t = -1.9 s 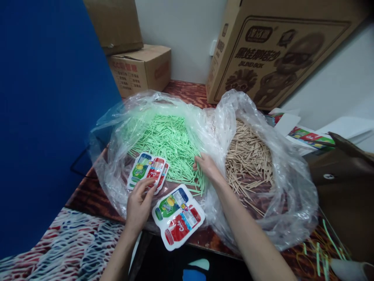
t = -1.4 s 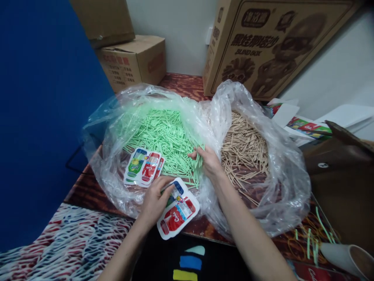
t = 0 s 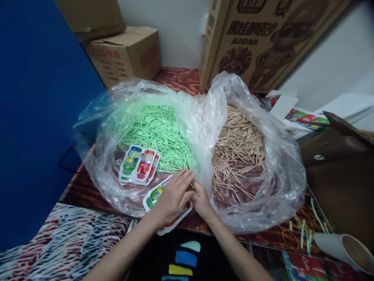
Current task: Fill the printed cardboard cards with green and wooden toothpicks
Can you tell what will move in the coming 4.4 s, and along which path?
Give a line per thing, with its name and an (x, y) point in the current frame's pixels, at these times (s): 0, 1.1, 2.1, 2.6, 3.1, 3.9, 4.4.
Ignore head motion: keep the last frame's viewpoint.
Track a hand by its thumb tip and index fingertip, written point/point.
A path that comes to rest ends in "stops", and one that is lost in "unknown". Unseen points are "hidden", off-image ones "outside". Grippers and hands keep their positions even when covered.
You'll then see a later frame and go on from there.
printed green and red cola card: (166, 205) (167, 201) (157, 193) (158, 194) (170, 201) (186, 207) (189, 206)
bunch of green toothpicks: (192, 186) (190, 188) (190, 187) (190, 186) (192, 170) (192, 167) (187, 177)
left hand: (188, 189)/(195, 173) (160, 183)/(159, 183) (146, 182)/(147, 181) (147, 184)/(148, 183) (158, 186)/(160, 186) (173, 190)/(174, 191) (176, 189)/(179, 188)
right hand: (185, 184)/(182, 184) (184, 187)/(179, 188) (184, 187)/(180, 188) (184, 185)/(180, 187) (188, 168)/(189, 171) (194, 154)/(192, 159) (186, 173)/(181, 172)

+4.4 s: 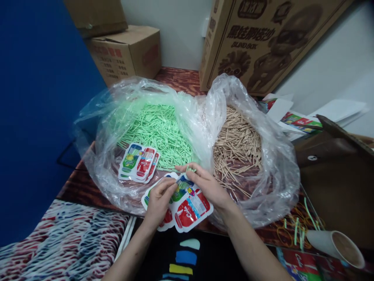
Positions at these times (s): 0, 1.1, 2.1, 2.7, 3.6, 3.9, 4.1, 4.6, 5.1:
printed green and red cola card: (189, 202) (194, 208) (189, 202) (197, 177) (182, 192) (181, 193) (180, 193) (183, 194) (185, 195)
bunch of wooden toothpicks: hidden hidden (224, 165) (232, 163) (220, 192) stops
left hand: (177, 186)/(179, 185) (197, 214)/(192, 206) (194, 198)/(189, 203) (203, 175)/(200, 174) (187, 192)/(184, 189) (188, 192)/(184, 188) (187, 191)/(183, 187) (190, 194)/(185, 190) (191, 196)/(187, 193)
right hand: (187, 170)/(183, 169) (200, 197)/(206, 208) (223, 162)/(222, 165) (229, 162)/(230, 164) (217, 191)/(213, 189) (217, 193)/(212, 192) stops

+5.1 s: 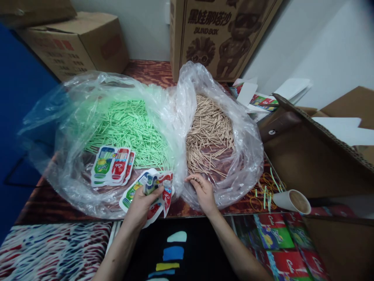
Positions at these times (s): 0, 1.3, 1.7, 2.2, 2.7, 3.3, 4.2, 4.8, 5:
printed green and red cola card: (160, 189) (164, 196) (163, 196) (164, 197) (167, 196) (171, 194) (162, 192) (123, 178) (108, 165)
bunch of wooden toothpicks: (195, 180) (195, 181) (194, 181) (194, 181) (193, 181) (188, 164) (166, 181) hidden hidden
left hand: (165, 188)/(162, 186) (168, 193)/(167, 192) (168, 193)/(167, 191) (169, 194)/(167, 193) (171, 194)/(170, 192) (174, 190)/(174, 189) (161, 187)/(163, 190) (117, 175)/(117, 174) (102, 159)/(102, 161)
right hand: (192, 180)/(187, 180) (191, 180)/(186, 181) (191, 180)/(186, 182) (191, 181)/(186, 182) (190, 181)/(185, 182) (194, 150)/(189, 153) (171, 179)/(166, 185) (159, 162)/(153, 156) (174, 159)/(169, 154)

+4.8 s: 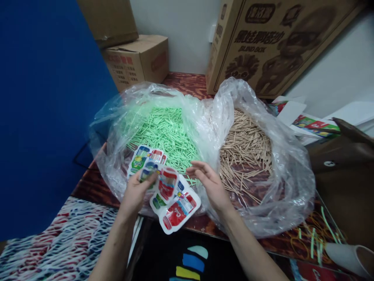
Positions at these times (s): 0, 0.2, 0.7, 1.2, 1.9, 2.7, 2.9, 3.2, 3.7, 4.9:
printed green and red cola card: (160, 179) (144, 163) stops
bunch of green toothpicks: hidden hidden hidden hidden hidden (193, 175) (195, 175) (193, 176) (196, 174) (197, 187)
left hand: (158, 175)/(155, 174) (142, 157)/(140, 158) (137, 158)/(131, 150) (193, 208)/(195, 192) (193, 207)/(193, 195) (192, 157)/(193, 157) (197, 162)/(198, 163) (197, 164)/(195, 164) (197, 163)/(196, 159) (169, 189)/(166, 183)
right hand: (197, 171)/(190, 164) (205, 170)/(199, 164) (194, 166)/(200, 164) (193, 166)/(198, 164) unknown

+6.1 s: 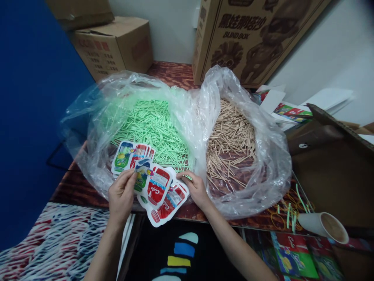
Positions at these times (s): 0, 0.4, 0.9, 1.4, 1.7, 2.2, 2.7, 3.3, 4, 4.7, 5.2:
printed green and red cola card: (151, 181) (159, 189) (187, 200) (188, 190) (191, 193) (189, 192) (186, 194) (197, 202) (184, 196) stops
bunch of green toothpicks: (188, 177) (188, 177) (195, 159) (182, 176) (179, 182) hidden hidden hidden hidden hidden hidden
left hand: (136, 176)/(138, 173) (142, 180)/(145, 177) (172, 184)/(175, 186) (173, 179)/(177, 178) (181, 193)/(181, 183) (188, 192)/(180, 200) (182, 190)/(181, 192) (201, 199)/(196, 199) (186, 192)/(183, 187) (183, 194)/(181, 192) (182, 194)/(180, 192)
right hand: (182, 177)/(178, 179) (182, 177)/(178, 179) (197, 150)/(195, 154) (192, 173)/(187, 161) (195, 177)/(187, 170) (189, 188)/(182, 183) (197, 186)/(196, 191) (203, 186)/(209, 200) (240, 158)/(236, 159) (222, 174)/(223, 166) (228, 169)/(222, 168)

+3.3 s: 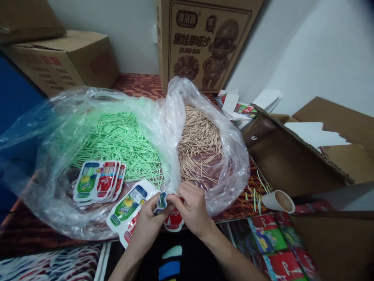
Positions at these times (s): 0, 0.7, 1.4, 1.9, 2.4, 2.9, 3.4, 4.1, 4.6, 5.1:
printed green and red cola card: (168, 211) (154, 208) (153, 209) (152, 210) (153, 210) (154, 211) (155, 209) (152, 209) (150, 209) (156, 208)
bunch of wooden toothpicks: hidden hidden hidden hidden (198, 162) (200, 170) (210, 172) (195, 162) (199, 169) (196, 181)
left hand: (172, 206)/(168, 208) (155, 204)/(155, 199) (153, 206)/(153, 205) (152, 207)/(153, 204) (154, 207)/(154, 204) (154, 211)/(153, 206) (154, 208)/(153, 205) (152, 208)/(152, 202) (152, 208)/(150, 203) (156, 206)/(155, 200)
right hand: (169, 194)/(178, 206) (209, 157)/(206, 159) (195, 176)/(196, 168) (199, 170)/(195, 169) (197, 161)/(199, 165) (193, 174)/(194, 176) (215, 178)/(211, 176) (195, 163)/(195, 166) (194, 174)/(193, 173) (192, 181)/(190, 179)

